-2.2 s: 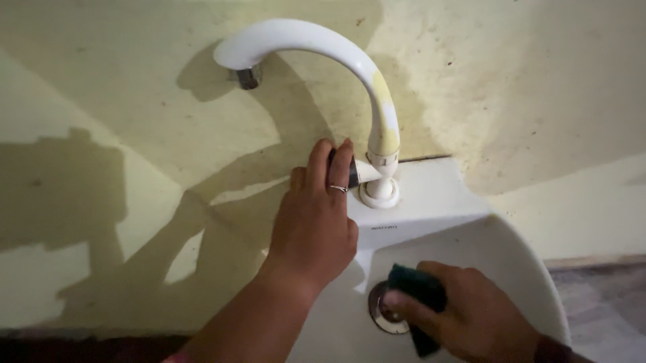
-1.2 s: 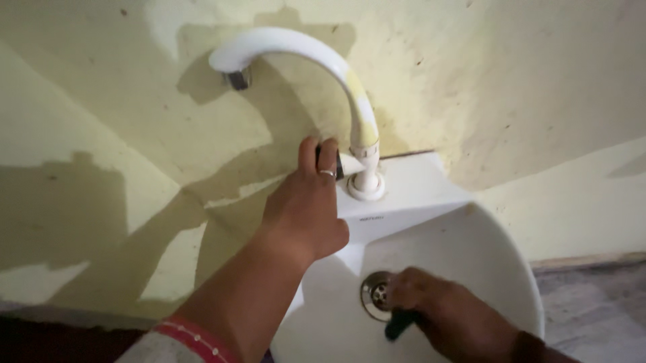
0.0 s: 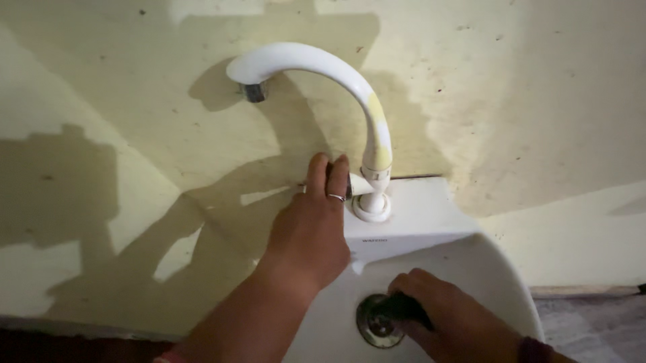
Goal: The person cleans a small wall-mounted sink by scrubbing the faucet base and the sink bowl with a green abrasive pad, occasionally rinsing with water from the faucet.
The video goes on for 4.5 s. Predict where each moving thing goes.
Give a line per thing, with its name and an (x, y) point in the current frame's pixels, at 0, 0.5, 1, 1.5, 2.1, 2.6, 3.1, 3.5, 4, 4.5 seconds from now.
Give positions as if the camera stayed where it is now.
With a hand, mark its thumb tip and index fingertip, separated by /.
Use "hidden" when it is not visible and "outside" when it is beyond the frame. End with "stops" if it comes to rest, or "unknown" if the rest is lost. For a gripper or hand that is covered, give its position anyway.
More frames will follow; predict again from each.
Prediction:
green scouring pad: (404, 308) (415, 307) (411, 316) (404, 295) (399, 293) (421, 258) (415, 209) (413, 197) (417, 191) (420, 193)
left hand: (326, 231)/(337, 158) (328, 231)/(340, 159) (327, 230)/(338, 157) (330, 226)/(338, 156) (333, 225)/(338, 155) (331, 225)/(338, 155) (333, 225)/(341, 156) (333, 227)/(341, 153) (364, 219)/(374, 140) (373, 210)/(367, 140)
right hand: (400, 325)/(395, 302) (411, 314)/(394, 289) (397, 328)/(420, 325) (385, 309)/(403, 298) (385, 305)/(388, 276) (412, 265)/(419, 267) (420, 261)/(406, 218) (435, 237)/(402, 201) (436, 228)/(403, 198) (432, 232)/(405, 199)

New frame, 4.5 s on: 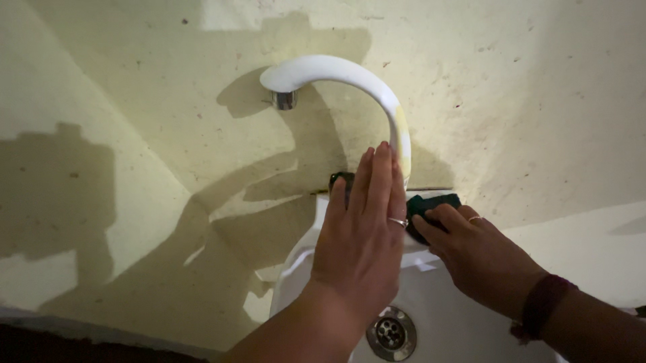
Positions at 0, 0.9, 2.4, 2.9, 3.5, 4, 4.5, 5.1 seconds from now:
left hand: (388, 226)/(387, 158) (377, 243)/(392, 175) (384, 239)/(397, 161) (384, 242)/(401, 165) (386, 230)/(397, 164) (389, 234)/(405, 165) (390, 229)/(407, 158) (386, 230)/(408, 169)

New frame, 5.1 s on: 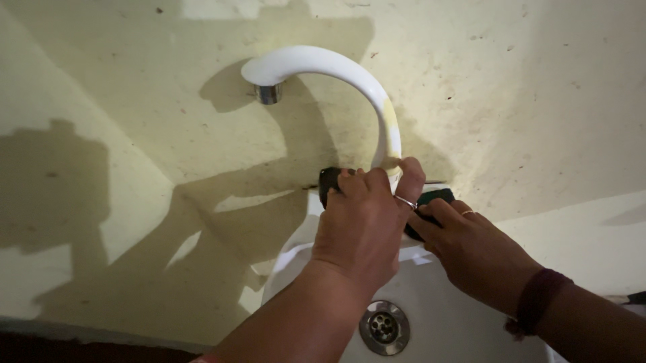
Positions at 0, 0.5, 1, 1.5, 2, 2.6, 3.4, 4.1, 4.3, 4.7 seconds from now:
green scouring pad: (429, 205) (429, 205) (429, 205) (427, 205) (428, 205) (427, 205) (426, 207) (416, 210) (414, 193) (416, 217)
left hand: (379, 223)/(400, 159) (390, 215)/(398, 151) (380, 212)/(392, 168) (380, 219)/(397, 151) (377, 230)/(404, 160) (384, 225)/(379, 164) (376, 230)/(376, 182) (351, 211)/(341, 153) (342, 225)/(349, 168) (347, 206)/(346, 173)
right hand: (434, 248)/(402, 210) (437, 249)/(403, 211) (442, 251)/(405, 212) (436, 248)/(406, 212) (434, 250)/(405, 210) (436, 249)/(410, 211) (435, 251)/(408, 212) (423, 252)/(407, 215) (428, 237)/(411, 205) (442, 258)/(402, 226)

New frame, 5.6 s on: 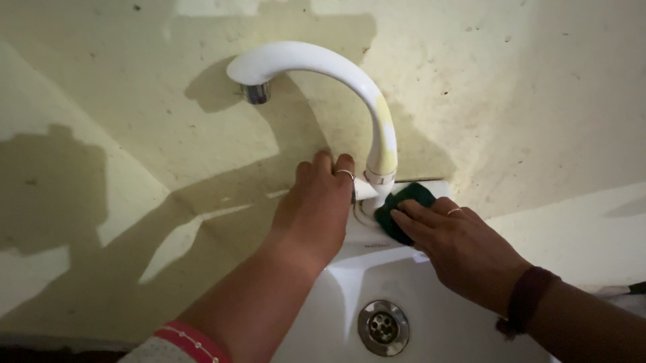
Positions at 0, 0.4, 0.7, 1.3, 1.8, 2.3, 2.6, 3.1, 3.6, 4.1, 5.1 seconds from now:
green scouring pad: (404, 210) (390, 220) (378, 225) (384, 222) (374, 222) (379, 256) (381, 263) (415, 231) (423, 224) (407, 229) (416, 315)
left hand: (339, 196)/(344, 171) (340, 197)/(343, 172) (340, 196)/(342, 170) (338, 198)/(342, 171) (344, 197)/(343, 174) (345, 193)/(343, 177) (339, 203)/(343, 178) (339, 198)/(343, 175) (345, 194)/(350, 170) (341, 197)/(347, 167) (366, 311)/(359, 310)
right hand: (430, 246)/(393, 210) (425, 253)/(389, 214) (394, 248)/(374, 220) (393, 266)/(364, 217) (374, 258)/(362, 224) (391, 274)/(361, 228) (399, 289)/(369, 233) (444, 257)/(410, 197) (435, 264)/(424, 198) (423, 249)/(395, 199) (408, 302)/(408, 296)

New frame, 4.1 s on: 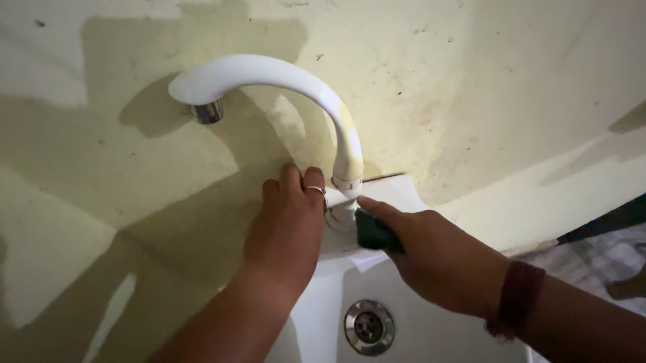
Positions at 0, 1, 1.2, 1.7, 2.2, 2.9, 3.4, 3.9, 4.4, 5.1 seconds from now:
green scouring pad: (378, 232) (398, 319) (397, 323) (418, 268) (386, 226) (389, 240) (347, 256) (365, 255) (472, 241) (468, 242)
left hand: (308, 209)/(310, 177) (349, 323)/(341, 323) (345, 331)/(358, 308) (306, 260)/(280, 192) (313, 249)/(311, 176) (298, 265)/(314, 177) (303, 263)/(313, 178) (292, 258)/(313, 175) (298, 258)/(317, 172) (301, 258)/(315, 171)
right hand: (396, 250)/(363, 204) (389, 308)/(388, 300) (379, 310)/(388, 308) (430, 284)/(407, 252) (402, 242)/(365, 212) (399, 262)/(368, 225) (349, 289)/(304, 245) (391, 296)/(338, 244) (460, 289)/(440, 247) (447, 276)/(437, 228)

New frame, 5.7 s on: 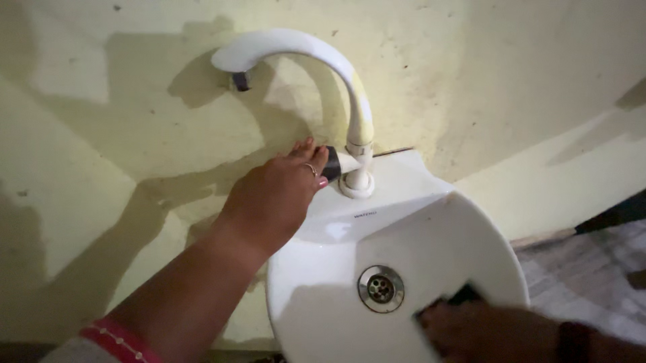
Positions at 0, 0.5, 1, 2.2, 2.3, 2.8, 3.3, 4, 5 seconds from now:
green scouring pad: (451, 306) (372, 347) (458, 242) (371, 353) (408, 362) (358, 362) (491, 316) (401, 266) (363, 354)
left hand: (322, 183)/(322, 153) (323, 205)/(319, 154) (309, 218)/(311, 160) (300, 355)/(273, 249) outside/(269, 260) outside/(271, 266) stops
right hand: (445, 328)/(423, 297) outside/(368, 359) (480, 280)/(438, 254) outside/(360, 342) outside/(396, 358) outside/(346, 346) (502, 354)/(456, 320) (398, 305)/(372, 267) outside/(351, 346)

